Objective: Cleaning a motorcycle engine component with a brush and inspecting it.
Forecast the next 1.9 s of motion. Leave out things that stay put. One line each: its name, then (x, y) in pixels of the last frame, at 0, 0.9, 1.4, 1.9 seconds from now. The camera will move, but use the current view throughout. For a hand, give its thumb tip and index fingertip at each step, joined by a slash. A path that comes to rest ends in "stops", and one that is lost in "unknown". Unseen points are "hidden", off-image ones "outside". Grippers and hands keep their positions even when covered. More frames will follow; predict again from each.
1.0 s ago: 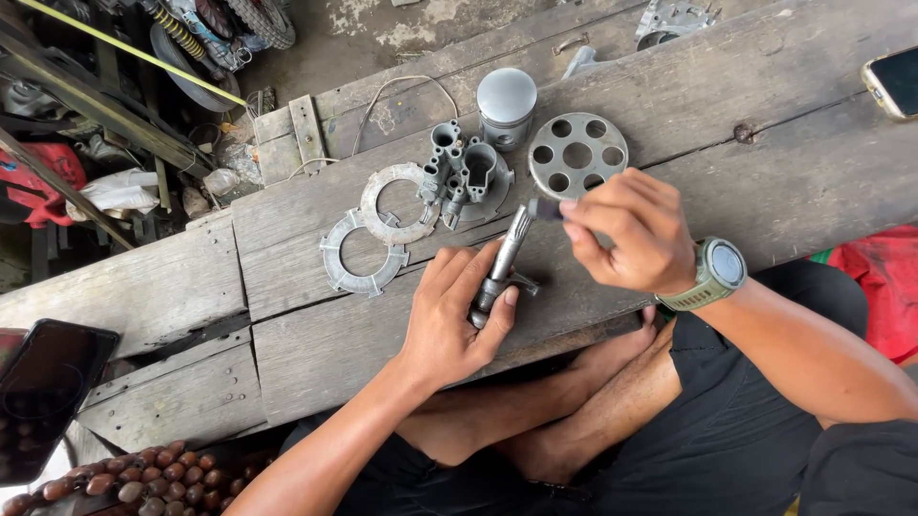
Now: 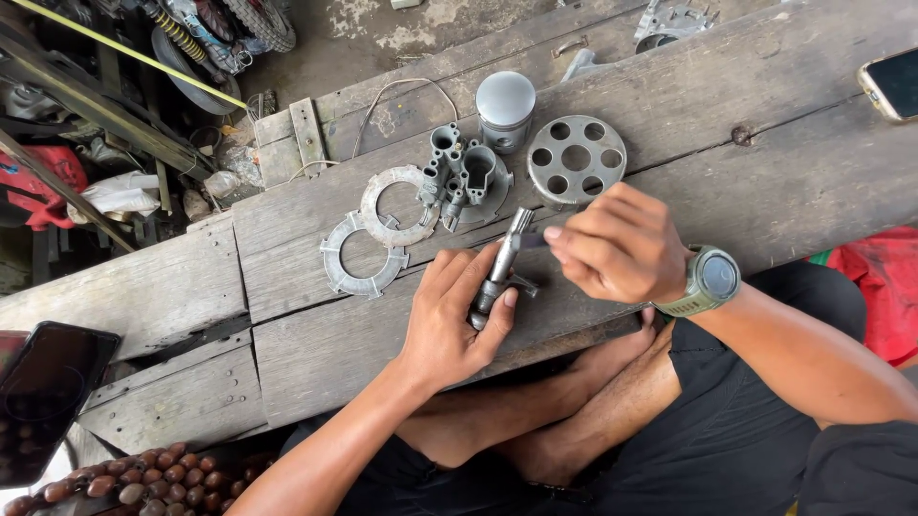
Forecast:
small dark cleaning brush: (534, 239) (532, 227) (531, 220) (528, 226)
right hand: (564, 238)/(553, 225) (554, 226)/(548, 220) stops

